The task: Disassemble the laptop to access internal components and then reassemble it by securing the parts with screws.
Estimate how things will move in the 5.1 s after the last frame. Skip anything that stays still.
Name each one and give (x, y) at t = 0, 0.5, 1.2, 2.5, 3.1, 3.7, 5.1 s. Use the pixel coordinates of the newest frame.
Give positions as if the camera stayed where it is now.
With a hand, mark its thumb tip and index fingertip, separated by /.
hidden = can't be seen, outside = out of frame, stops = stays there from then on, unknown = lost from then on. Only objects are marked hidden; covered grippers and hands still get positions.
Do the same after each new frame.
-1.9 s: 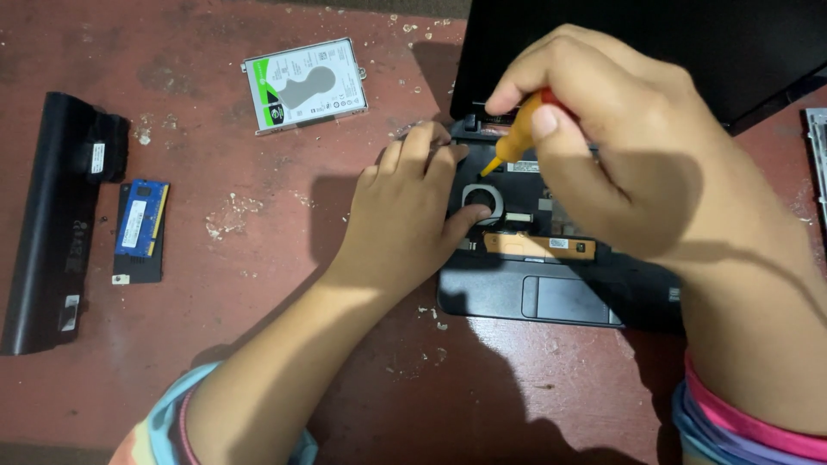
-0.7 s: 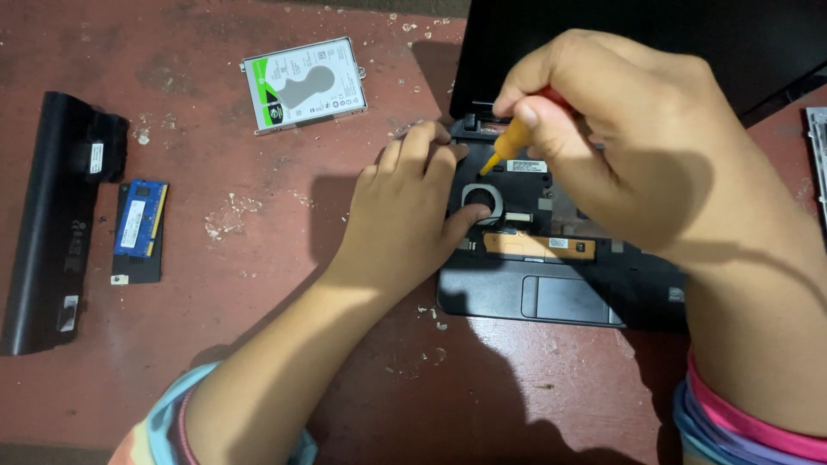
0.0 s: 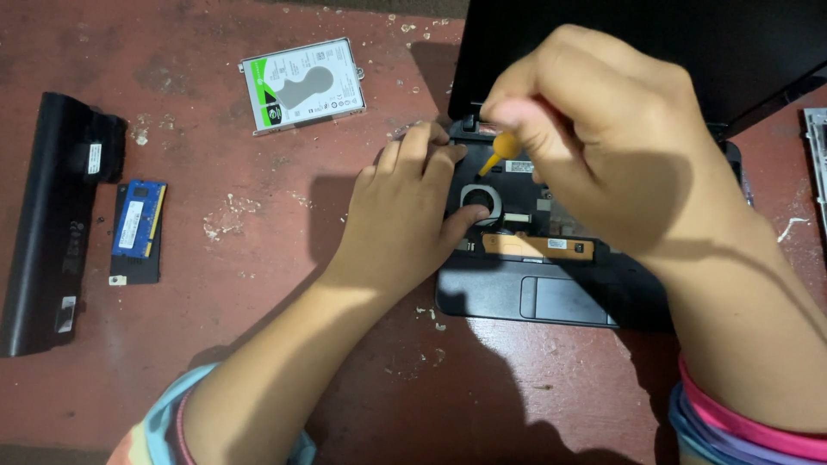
yellow and red screwdriver: (508, 145) (512, 138) (516, 140) (519, 137) (523, 130) (525, 123) (509, 142)
right hand: (515, 97)/(500, 112) (520, 99)/(499, 97) (548, 101)/(506, 112) (540, 95)/(518, 105) (558, 106)/(513, 83) (484, 113)/(504, 113) (539, 110)/(486, 101)

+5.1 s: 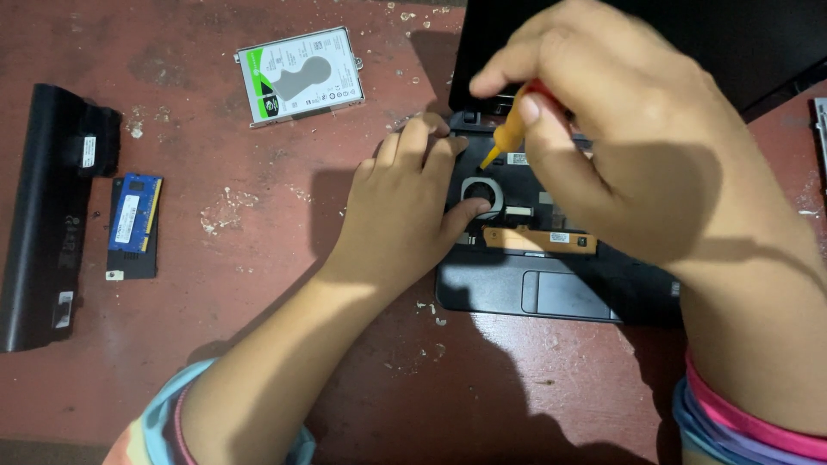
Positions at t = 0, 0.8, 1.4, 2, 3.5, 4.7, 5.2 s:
yellow and red screwdriver: (513, 129) (515, 133) (512, 140) (504, 140) (518, 117) (638, 76) (636, 74)
left hand: (485, 205)/(454, 147) (484, 204)/(457, 145) (484, 207)/(459, 144) (485, 206)/(460, 142) (444, 168)/(428, 123) (327, 175)/(328, 195) (309, 176)/(312, 198)
right hand: (544, 96)/(489, 87) (540, 102)/(507, 112) (485, 102)/(503, 108) (509, 108)/(474, 100) (489, 126)/(521, 95) (622, 67)/(653, 21) (615, 66)/(643, 24)

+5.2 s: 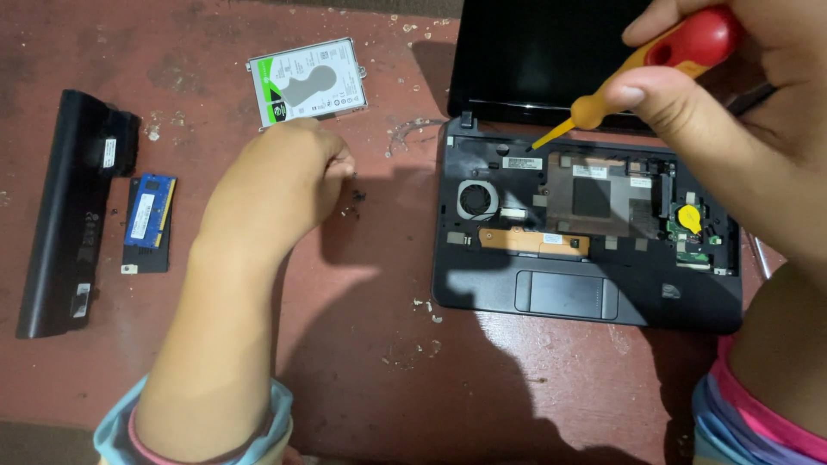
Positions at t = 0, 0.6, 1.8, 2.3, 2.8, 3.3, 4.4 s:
yellow and red screwdriver: (628, 80) (630, 85) (648, 104) (640, 93) (633, 94) (663, 79) (626, 127)
small black screw: hidden hidden (409, 134) (408, 134) (408, 142) (499, 140) (545, 183)
left hand: (320, 177)/(322, 198) (395, 168)/(392, 173) (411, 139)/(354, 144) (412, 135)/(357, 150) (415, 148)/(372, 158) (475, 220)/(449, 102) (517, 321)/(525, 214)
right hand: (608, 73)/(635, 34) (632, 91)/(658, 43) (800, 147)/(764, 24) (740, 121)/(738, 31) (693, 127)/(690, 29) (711, 75)/(674, 45) (611, 112)/(637, 88)

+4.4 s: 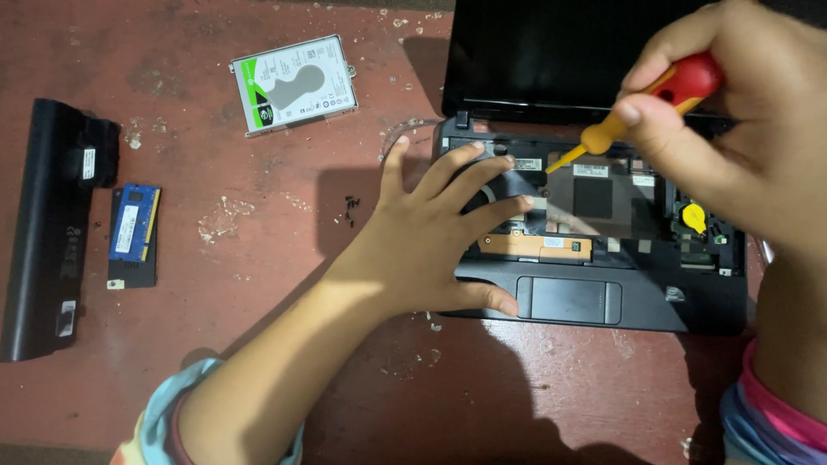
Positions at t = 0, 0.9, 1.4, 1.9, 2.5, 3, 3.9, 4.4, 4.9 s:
yellow and red screwdriver: (628, 114) (624, 132) (631, 126) (622, 139) (637, 125) (619, 139) (634, 128) (648, 116) (638, 132)
left hand: (517, 315)/(524, 206) (501, 322)/(516, 202) (502, 321)/(516, 202) (503, 322)/(516, 203) (503, 320)/(515, 204) (503, 321)/(517, 204) (505, 318)/(518, 202) stops
right hand: (612, 99)/(639, 73) (583, 118)/(610, 105) (642, 102)/(599, 84) (621, 123)/(626, 138) (650, 107)/(611, 93) (657, 107)/(609, 134) (629, 122)/(612, 136) (670, 104)/(616, 96) (639, 101)/(639, 117)

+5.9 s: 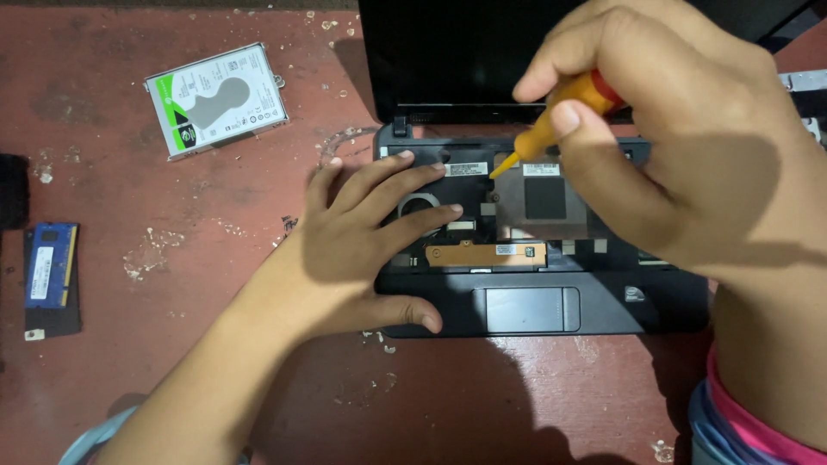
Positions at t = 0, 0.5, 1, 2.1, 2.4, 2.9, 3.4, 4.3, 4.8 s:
yellow and red screwdriver: (552, 119) (557, 118) (553, 121) (550, 109) (539, 108) (533, 113) (540, 117) (534, 123) (542, 127)
right hand: (567, 99)/(536, 88) (502, 116)/(546, 107) (571, 112)/(544, 82) (582, 109)/(535, 54) (539, 107)/(526, 63) (542, 118)/(506, 52) (520, 114)/(497, 69) (548, 101)/(520, 71) (513, 107)/(541, 109)

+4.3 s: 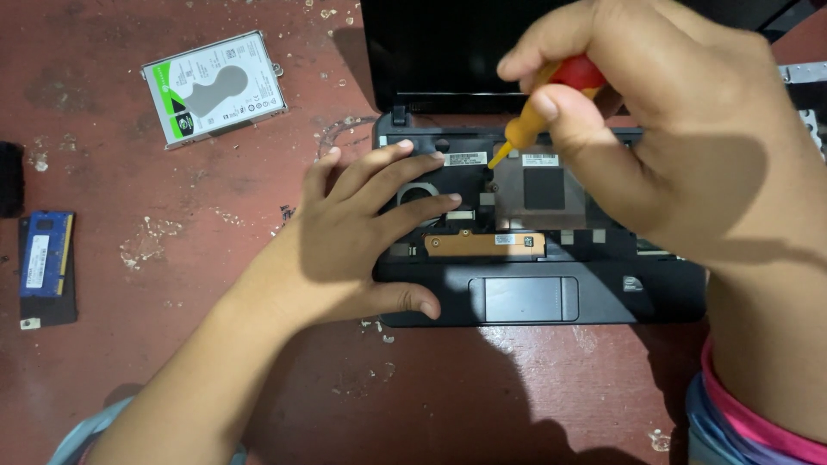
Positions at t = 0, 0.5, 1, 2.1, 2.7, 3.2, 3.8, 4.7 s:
yellow and red screwdriver: (535, 111) (542, 116) (541, 111) (547, 104) (553, 110) (547, 111) (550, 115) (553, 107)
right hand: (550, 88)/(521, 60) (514, 96)/(541, 98) (565, 98)/(514, 57) (541, 98)/(524, 73) (615, 129)/(519, 78) (534, 107)/(521, 76) (596, 107)/(521, 77) (590, 89)/(521, 37)

